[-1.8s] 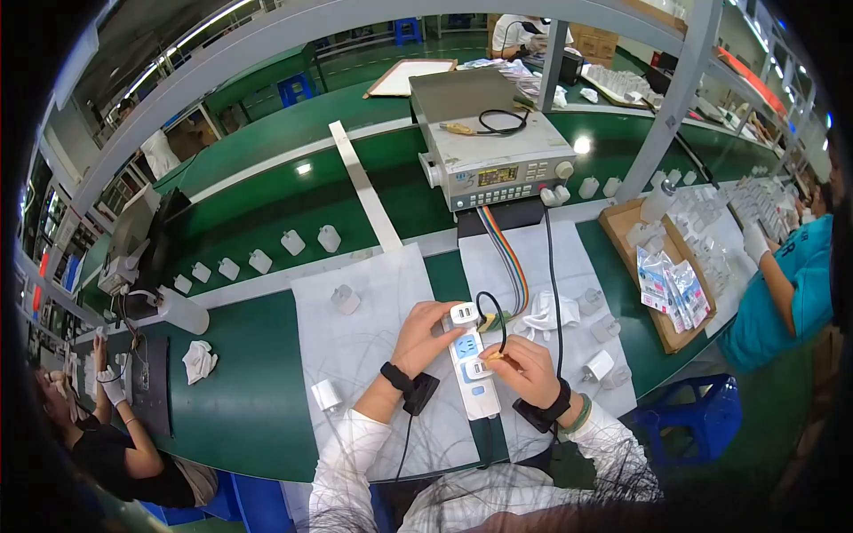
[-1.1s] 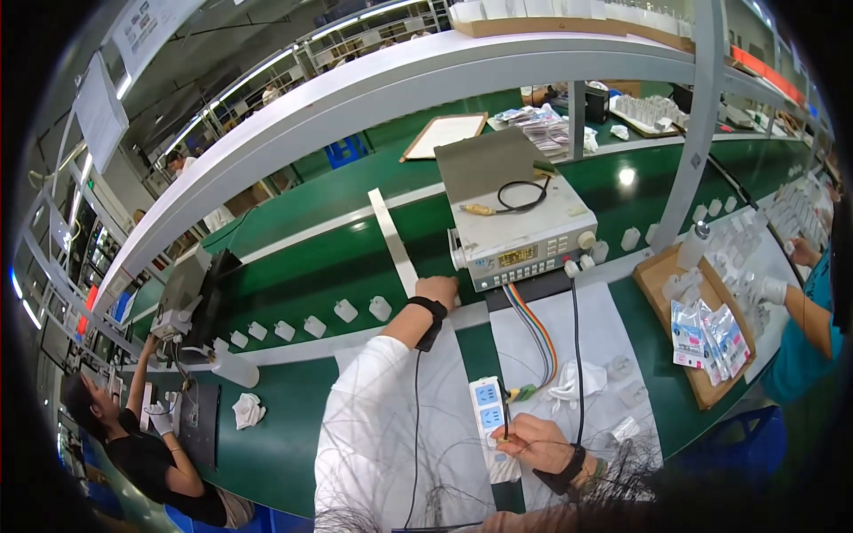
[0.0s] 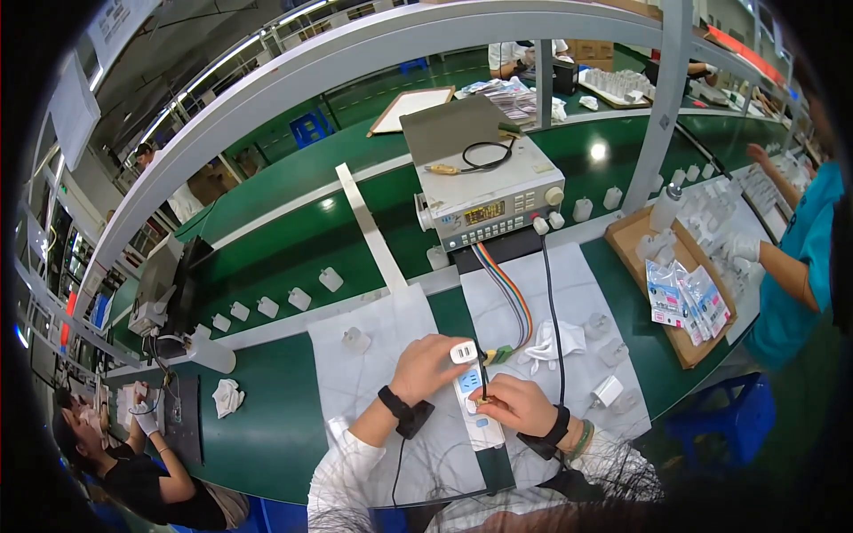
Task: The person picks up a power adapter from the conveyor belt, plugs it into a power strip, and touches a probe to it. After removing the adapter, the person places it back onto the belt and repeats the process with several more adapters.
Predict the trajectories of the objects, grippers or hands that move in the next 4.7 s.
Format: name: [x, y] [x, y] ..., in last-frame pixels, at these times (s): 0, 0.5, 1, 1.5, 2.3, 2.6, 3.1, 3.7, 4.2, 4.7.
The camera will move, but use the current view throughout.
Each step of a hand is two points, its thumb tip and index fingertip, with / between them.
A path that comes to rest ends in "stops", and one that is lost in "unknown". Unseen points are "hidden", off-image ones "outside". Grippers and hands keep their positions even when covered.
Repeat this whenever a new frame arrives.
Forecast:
test probe with yellow tip and black cable: [484, 400] [491, 394] [470, 338] [463, 348] [463, 344] [461, 340] [463, 342] [502, 381] [487, 398] [485, 407]
white USB power adapter: [473, 405] [476, 401] [479, 401] [420, 258] [442, 251] [442, 251] [442, 251] hidden hidden hidden
white USB power adapter: [462, 352] [456, 352] [456, 352] [456, 352] [456, 352] [456, 352] [456, 352] [465, 348] [413, 273] [429, 255]
white USB power adapter: [331, 278] [331, 278] [331, 278] [331, 278] [380, 280] [459, 382] [482, 401] [475, 402] stops
white USB power adapter: [299, 298] [299, 298] [299, 298] [299, 298] [299, 298] [299, 298] [299, 298] [299, 298] [299, 298] [364, 317]
left hand: [462, 365]/[464, 340] [479, 414]/[482, 385] [479, 416]/[484, 389] [418, 262]/[417, 250] [373, 292]/[377, 273] [457, 397]/[455, 369] [463, 407]/[462, 378] [469, 366]/[465, 341] [421, 287]/[420, 257] [386, 266]/[387, 263]
right hand: [480, 411]/[477, 396] [484, 399]/[483, 389] [468, 348]/[466, 340] [459, 359]/[463, 346] [462, 354]/[464, 340] [460, 350]/[461, 336] [463, 351]/[463, 336] [495, 391]/[493, 382] [480, 408]/[480, 395] [480, 416]/[479, 402]

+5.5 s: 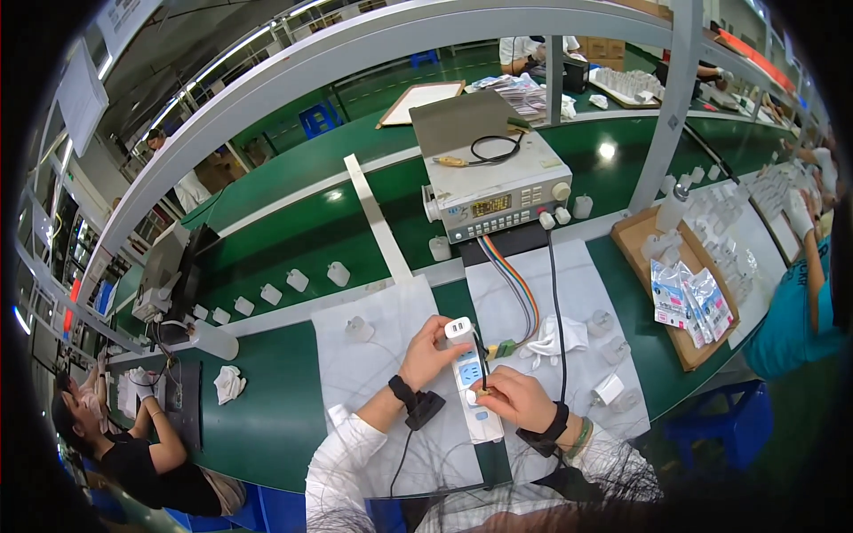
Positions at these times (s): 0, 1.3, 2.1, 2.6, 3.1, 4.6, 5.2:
test probe with yellow tip and black cable: [482, 392] [478, 325] [471, 344] [468, 338] [464, 334] [483, 395] [477, 397]
white USB power adapter: [473, 396] [484, 395] [440, 247] [440, 247] [440, 247] hidden hidden
white USB power adapter: [458, 329] [459, 344] [459, 344] [459, 344] [459, 344] [430, 258] [431, 255]
white USB power adapter: [339, 273] [339, 273] [363, 264] [374, 261] [477, 392] stops
left hand: [467, 347]/[457, 329] [486, 409]/[493, 380] [417, 249]/[417, 247] [371, 270]/[373, 256] [474, 404]/[473, 378] [423, 257]/[426, 244] [357, 255]/[355, 254]
right hand: [480, 403]/[479, 388] [473, 338]/[472, 331] [469, 351]/[471, 339] [469, 350]/[467, 335] [464, 343]/[467, 330] [476, 404]/[478, 390] [473, 409]/[476, 394]

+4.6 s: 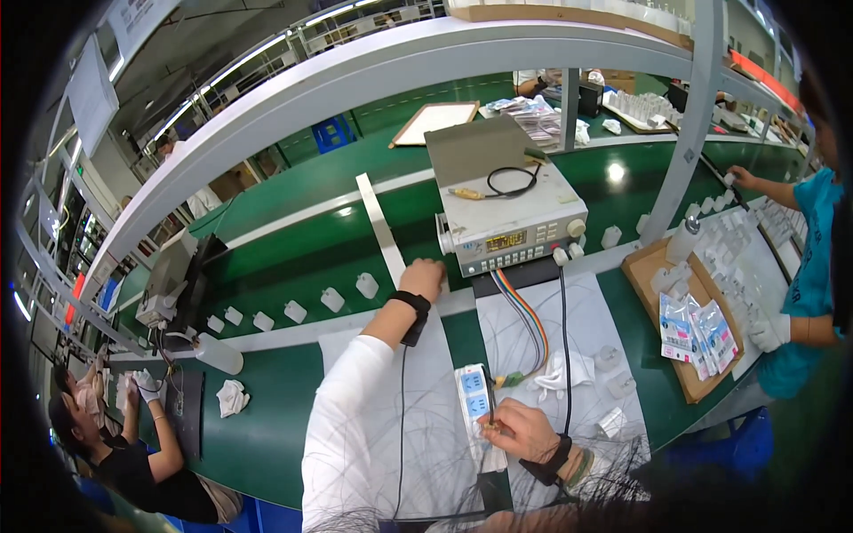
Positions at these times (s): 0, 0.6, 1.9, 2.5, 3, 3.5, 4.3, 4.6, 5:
test probe with yellow tip and black cable: [490, 425] [485, 427] [500, 411] [489, 368] [483, 374] [481, 369] [479, 369] [487, 371] [497, 422]
white USB power adapter: [481, 426] [481, 426] [484, 425] [447, 353] [454, 278] [454, 278] [454, 278] [454, 278] hidden
white USB power adapter: [367, 285] [367, 285] [367, 285] [367, 285] [367, 285] [367, 285] [367, 285] [471, 372] [475, 373]
white USB power adapter: [332, 300] [332, 300] [332, 300] [332, 300] [332, 300] [390, 280] [483, 429] stops
left hand: [436, 283]/[439, 270] [369, 276]/[367, 275] [488, 437]/[493, 411] [457, 374]/[457, 340] [431, 269]/[434, 264] [390, 291]/[389, 268] [476, 434]/[487, 402] [477, 390]/[477, 364] [475, 386]/[477, 362]
right hand: [483, 434]/[485, 421] [480, 439]/[483, 424] [496, 417]/[495, 408] [482, 377]/[483, 365] [477, 383]/[477, 370] [479, 379]/[478, 366] [476, 378]/[477, 365] [484, 381]/[482, 370] [492, 429]/[490, 417]

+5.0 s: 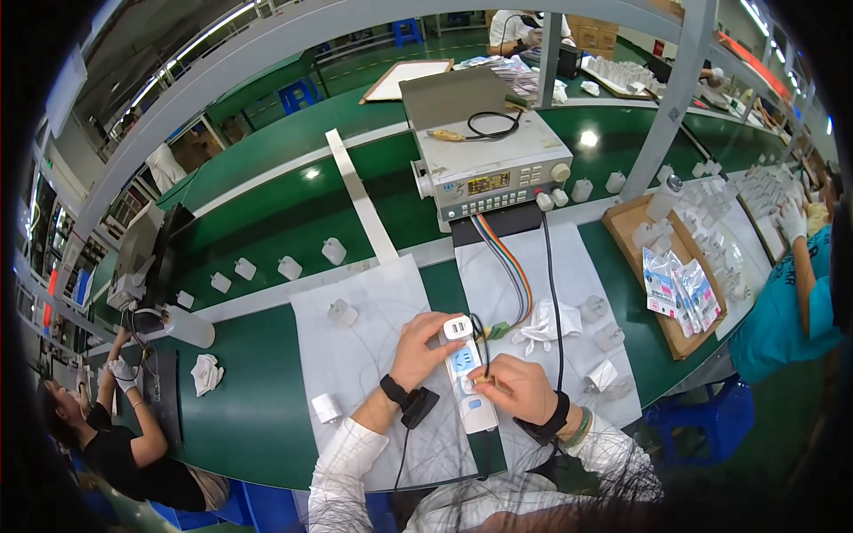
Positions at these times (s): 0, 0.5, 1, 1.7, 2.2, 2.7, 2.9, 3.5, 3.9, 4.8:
test probe with yellow tip and black cable: [484, 380] [477, 387] [473, 391] [478, 384] [480, 380] [470, 314] [465, 320] [462, 327] [453, 326] [461, 320]
white USB power adapter: [457, 328] [421, 228] [443, 221] [443, 221] [443, 221] hidden hidden hidden hidden hidden
white USB power adapter: [471, 384] [471, 384] [471, 384] [471, 384] [472, 386] [474, 384] [449, 361] [435, 218] stops
white USB power adapter: [333, 251] [333, 251] [388, 284] [459, 325] [453, 331] stops
left hand: [457, 344]/[457, 318] [408, 233]/[413, 223] [343, 248]/[338, 250] [455, 342]/[456, 313] [472, 398]/[477, 369] [475, 398]/[482, 371] [463, 382]/[467, 349] [394, 235]/[395, 225] [338, 252]/[338, 249] [461, 389]/[466, 357]
right hand: [479, 387]/[476, 374] [471, 397]/[468, 381] [468, 401]/[467, 383] [473, 396]/[470, 378] [478, 390]/[474, 377] [463, 327]/[460, 318] [461, 331]/[458, 319] [459, 337]/[460, 324] [451, 335]/[452, 324] [459, 330]/[458, 315]

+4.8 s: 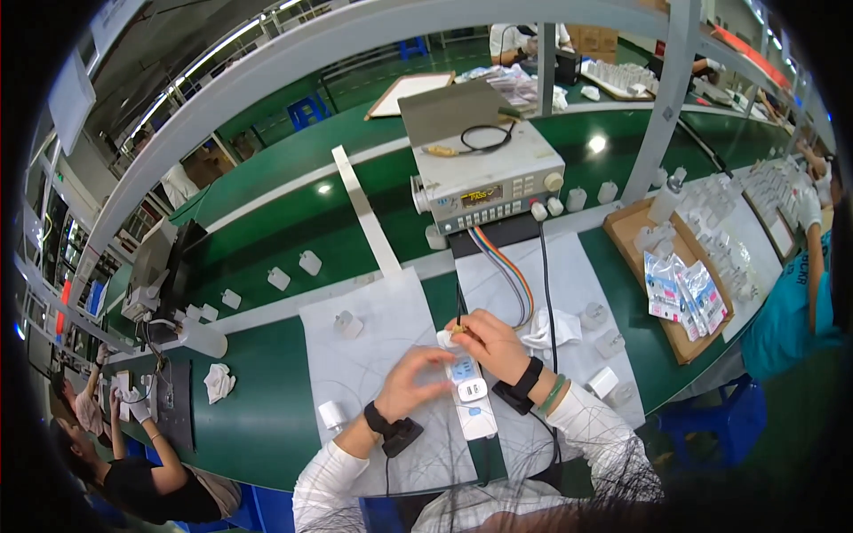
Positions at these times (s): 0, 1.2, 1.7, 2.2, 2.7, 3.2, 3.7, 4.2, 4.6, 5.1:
test probe with yellow tip and black cable: [458, 328] [479, 389] [479, 397] [476, 390] [477, 389] [488, 382] [466, 329] [463, 330] [453, 340] [454, 332]
white USB power adapter: [448, 338] [411, 239] [431, 235] [431, 235] [431, 235] [431, 235] hidden hidden hidden hidden
white USB power adapter: [472, 389] [472, 389] [472, 389] [472, 389] [472, 389] [470, 388] [466, 388] [391, 316] stops
white USB power adapter: [309, 263] [309, 263] [361, 286] [414, 308] [456, 335] [446, 339] stops
white USB power adapter: [279, 278] [279, 278] [279, 278] [279, 278] [279, 278] [279, 278] [279, 278] [279, 278] [343, 315] [433, 359]
left hand: [460, 395]/[465, 364] [409, 246]/[414, 227] [341, 256]/[338, 259] [419, 332]/[420, 300] [451, 355]/[447, 321] [479, 402]/[480, 374] [478, 401]/[482, 375] [397, 325]/[400, 303] [327, 266]/[329, 258] [443, 383]/[437, 352]
right hand: [456, 338]/[455, 324] [472, 398]/[468, 385] [473, 407]/[468, 389] [471, 401]/[469, 385] [472, 402]/[467, 385] [479, 392]/[476, 384] [464, 334]/[460, 324] [461, 339]/[456, 329] [452, 350]/[449, 336] [452, 342]/[450, 329]

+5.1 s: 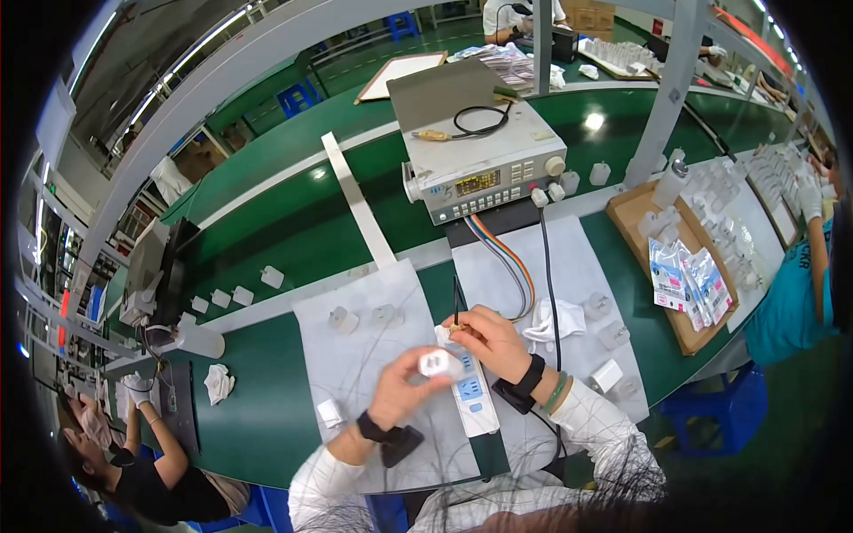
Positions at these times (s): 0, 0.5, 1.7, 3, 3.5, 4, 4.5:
test probe with yellow tip and black cable: [456, 328] [459, 329] [489, 384] [481, 389] [476, 384] [481, 383] [469, 321]
white USB power adapter: [445, 336] [445, 336] [457, 334] [426, 227] stops
white USB power adapter: [435, 362] [475, 391] [468, 392] [468, 392] [468, 392] [471, 389] [480, 388]
white USB power adapter: [272, 276] [272, 276] [272, 276] [315, 245] [449, 326] [457, 336] [457, 336]
left hand: [446, 381]/[439, 349] [466, 394]/[462, 362] [462, 352]/[457, 326] [315, 256]/[315, 241] [454, 345]/[449, 316] [468, 396]/[470, 365] [477, 401]/[482, 375]
right hand: [455, 338]/[452, 324] [458, 339]/[456, 325] [484, 394]/[480, 380] [478, 399]/[473, 383] [474, 397]/[469, 380] [481, 392]/[476, 379] [468, 332]/[462, 322]

